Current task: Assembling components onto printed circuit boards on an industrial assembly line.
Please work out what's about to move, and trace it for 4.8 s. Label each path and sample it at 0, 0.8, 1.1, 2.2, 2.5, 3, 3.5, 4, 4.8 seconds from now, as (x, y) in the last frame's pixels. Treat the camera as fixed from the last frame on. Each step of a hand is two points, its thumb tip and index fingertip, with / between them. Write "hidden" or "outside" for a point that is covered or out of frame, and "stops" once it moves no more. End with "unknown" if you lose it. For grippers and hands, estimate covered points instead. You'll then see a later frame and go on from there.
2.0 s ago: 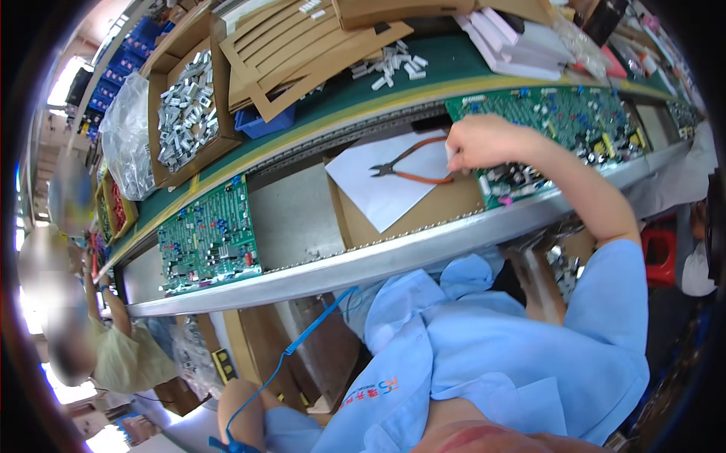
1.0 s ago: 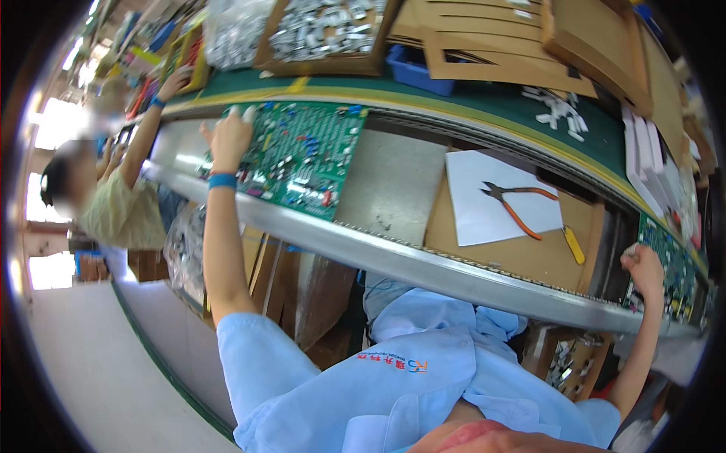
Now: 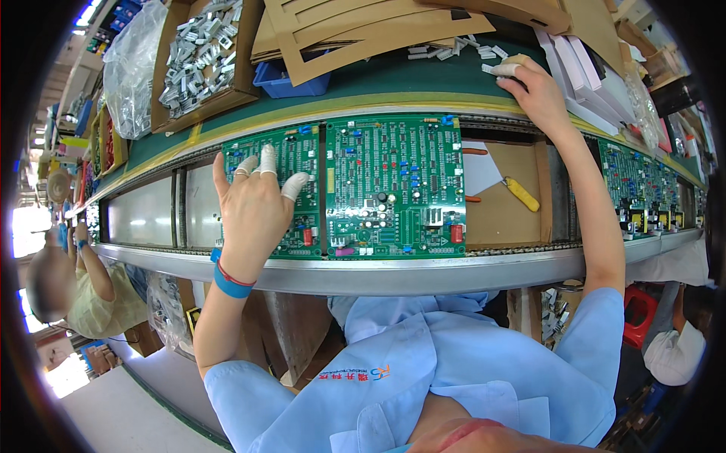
green circuit board: (281, 187) (265, 193) stops
long white pin connector: (489, 69) (518, 71) (520, 68) (376, 112) (386, 118) stops
white pin connector: hidden (502, 58) (503, 57) (370, 183) (330, 226) (339, 229) (341, 228) (352, 229) (352, 229)
long white pin connector: hidden hidden hidden hidden hidden (524, 67) (519, 57) (505, 68) (504, 73)
white pin connector: hidden hidden hidden hidden hidden hidden hidden (422, 63) (380, 88)
left hand: (293, 174)/(264, 151) (490, 79)/(496, 72) (481, 78)/(493, 74) (301, 222)/(309, 193) (322, 235)/(322, 230) (337, 229)/(323, 233) (339, 227)/(325, 235) (411, 86)/(421, 69) (374, 88)/(372, 73)
right hand: (502, 81)/(499, 70) (514, 79)/(520, 76) (523, 75)/(525, 70) (383, 117)/(381, 112) (470, 77)/(468, 61) (527, 79)/(525, 70) (522, 74)/(518, 63) (511, 77)/(510, 71) (511, 87)/(508, 73)

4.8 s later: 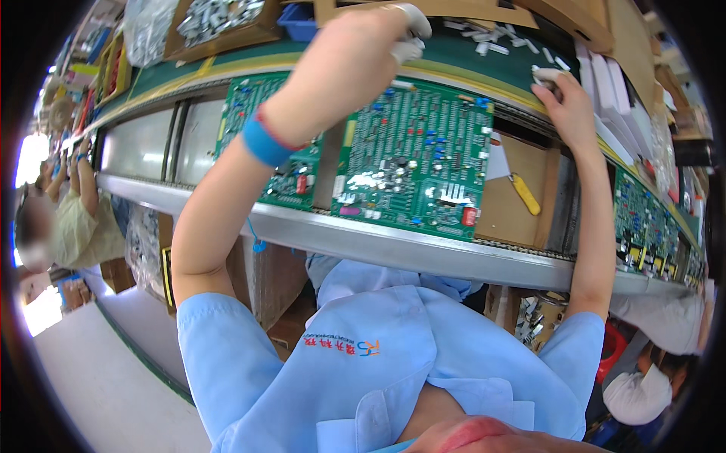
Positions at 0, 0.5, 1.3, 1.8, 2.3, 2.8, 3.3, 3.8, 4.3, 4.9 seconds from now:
long white pin connector: (537, 75) (537, 70) (334, 57) (266, 74) (266, 75) (261, 73) (279, 74) (300, 75) stops
white pin connector: (415, 45) (215, 148) (237, 168) stops
black square rectifier: hidden hidden hidden hidden hidden hidden hidden hidden (633, 102) (509, 145)
left hand: (407, 47)/(409, 32) (207, 154)/(201, 154) (211, 158)/(201, 165) (192, 150)/(197, 149) (195, 151)/(198, 150) (193, 150)/(199, 149) (204, 46)/(203, 34) (244, 17)/(240, 6) (239, 7)/outside (213, 8)/outside
right hand: (542, 88)/(543, 74) (545, 72)/(547, 67) (358, 54)/(353, 45) (277, 67)/(280, 65) (278, 66)/(283, 67) (283, 72)/(282, 70) (311, 78)/(315, 74) (638, 119)/(643, 110) (639, 115)/(638, 98) (522, 161)/(523, 124)

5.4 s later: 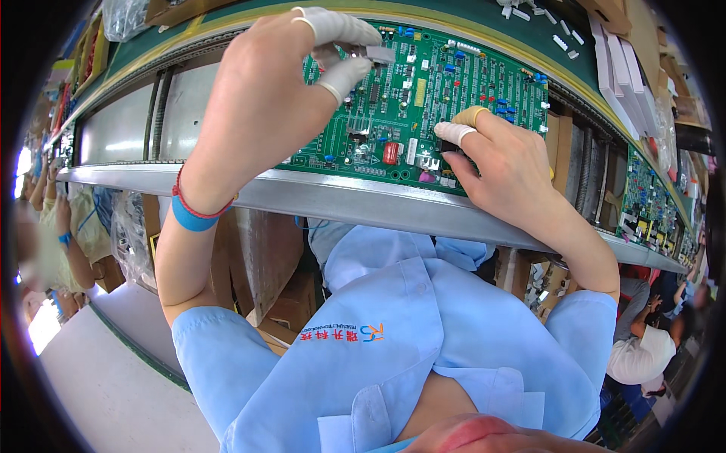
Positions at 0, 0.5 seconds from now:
small aluminium heat sink: (380, 54) (426, 118)
left hand: (354, 63)/(367, 34) (404, 118)/(425, 105)

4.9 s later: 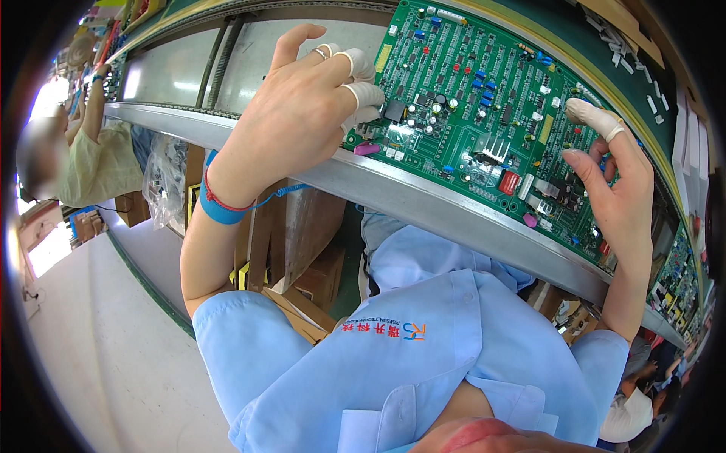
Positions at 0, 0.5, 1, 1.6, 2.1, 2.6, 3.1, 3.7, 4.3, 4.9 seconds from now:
small aluminium heat sink: (374, 110) (385, 114) (395, 119) stops
black cylindrical capacitor: hidden hidden hidden hidden hidden hidden (656, 216) (567, 218) (566, 216) (577, 231)
black cylindrical capacitor: hidden hidden hidden hidden hidden hidden (674, 228) (585, 243) (578, 241) (665, 235)
white ceramic block resistor: hidden hidden hidden hidden hidden hidden hidden hidden (572, 144) (592, 224)
left hand: (346, 107)/(368, 98) (316, 3)/outside (343, 2)/outside unknown

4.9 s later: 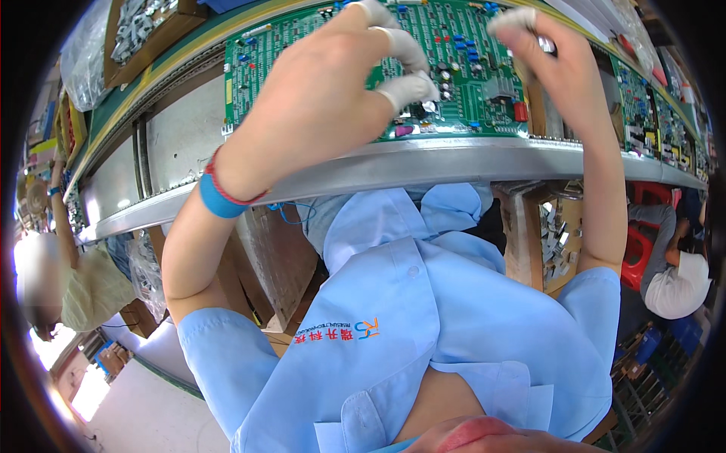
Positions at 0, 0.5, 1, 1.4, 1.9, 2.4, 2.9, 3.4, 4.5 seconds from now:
black cylindrical capacitor: (546, 45) (528, 38) (509, 31) (493, 27) (288, 90) (278, 132) stops
white ceramic block resistor: (429, 91) (445, 125) (458, 127) (469, 129) stops
white ceramic block resistor: hidden hidden hidden (302, 72) (177, 149) (164, 166) (177, 157) (281, 149) hidden
left hand: (415, 78)/(418, 60) (438, 119)/(439, 104) (443, 128)/(447, 113) (318, 88)/(328, 64) (183, 148)/(181, 119) (176, 165)/(169, 140) (172, 163)/(172, 133) (263, 146)/(270, 133) (274, 152)/(287, 132)
right hand: (507, 36)/(496, 31) (530, 15)/(507, 7) (520, 15)/(495, 7) (514, 11)/(464, 12) (288, 95)/(275, 84) (280, 138)/(279, 121) (281, 132)/(282, 111) (367, 72)/(358, 56) (389, 79)/(384, 63)

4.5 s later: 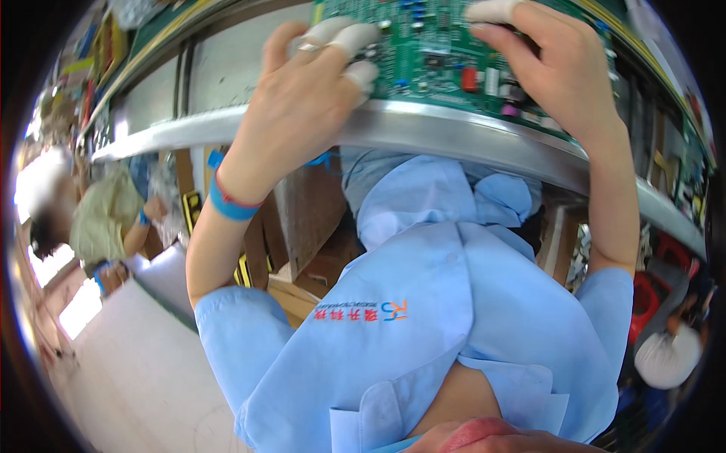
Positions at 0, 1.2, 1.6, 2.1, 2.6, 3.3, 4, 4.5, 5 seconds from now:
aluminium heat sink with transistor: hidden (610, 260) (664, 230) (638, 45) (606, 76) (579, 99) (579, 103) (578, 105) (610, 121)
yellow and black transformer: hidden hidden hidden hidden hidden (147, 213) (173, 156) (204, 126) (585, 67)
left hand: (335, 91)/(354, 72) (318, 16)/outside (279, 45)/(284, 10) (185, 255)/(180, 251) (194, 213)/(185, 212) (144, 209)/(143, 201) (145, 162)/(148, 134) (180, 139)/(187, 101) (585, 106)/outside
right hand: (501, 37)/(500, 19) (602, 255)/(606, 253) (666, 245)/(668, 216) (663, 58)/(644, 31) (623, 89)/(602, 45) (587, 132)/(587, 95) (577, 124)/(577, 98) (577, 127)/(574, 102) unknown

